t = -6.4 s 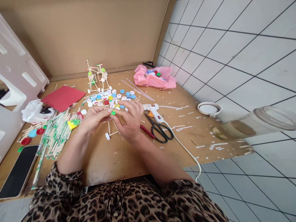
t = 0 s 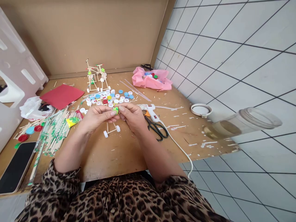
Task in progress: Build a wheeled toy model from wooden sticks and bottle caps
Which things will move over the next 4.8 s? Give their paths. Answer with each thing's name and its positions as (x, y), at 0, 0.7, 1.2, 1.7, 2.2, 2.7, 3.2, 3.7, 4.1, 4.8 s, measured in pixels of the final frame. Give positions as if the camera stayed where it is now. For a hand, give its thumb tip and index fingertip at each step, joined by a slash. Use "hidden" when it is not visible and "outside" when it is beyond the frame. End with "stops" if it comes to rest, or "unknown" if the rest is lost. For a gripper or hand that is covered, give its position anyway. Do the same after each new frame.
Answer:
left hand: (119, 112)/(117, 113) (117, 108)/(117, 111) (114, 108)/(117, 108) (113, 109)/(117, 111) (113, 111)/(117, 115) (114, 111)/(118, 115) (113, 107)/(116, 112) (116, 110)/(117, 114) (117, 110)/(117, 114) (117, 115)/(118, 116)
right hand: (117, 106)/(113, 110) (111, 115)/(110, 103) (111, 113)/(111, 102) (111, 115)/(109, 107) (110, 116)/(108, 108) (110, 116)/(108, 108) (113, 113)/(109, 106) (111, 115)/(106, 108) (110, 115)/(106, 109) (119, 110)/(111, 109)

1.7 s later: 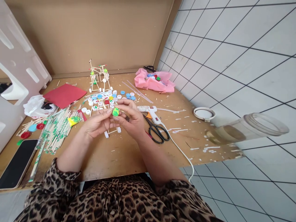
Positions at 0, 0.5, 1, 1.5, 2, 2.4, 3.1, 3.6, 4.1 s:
green and yellow clay lump: (116, 112) (115, 114) (116, 114) (117, 112) (115, 115) (114, 115) (116, 113) (119, 118) (119, 116)
left hand: (114, 109)/(119, 111) (115, 112)/(118, 116) (115, 112)/(120, 116) (114, 107)/(118, 113) (118, 111)/(119, 114) (119, 110)/(118, 115) (119, 116)/(120, 117) (121, 119)/(122, 121) (121, 118)/(121, 120)
right hand: (113, 116)/(110, 108) (112, 117)/(110, 109) (112, 117)/(110, 108) (114, 114)/(111, 106) (112, 115)/(108, 109) (111, 116)/(107, 109) (121, 111)/(112, 109) (120, 116)/(116, 117) (120, 114)/(115, 114)

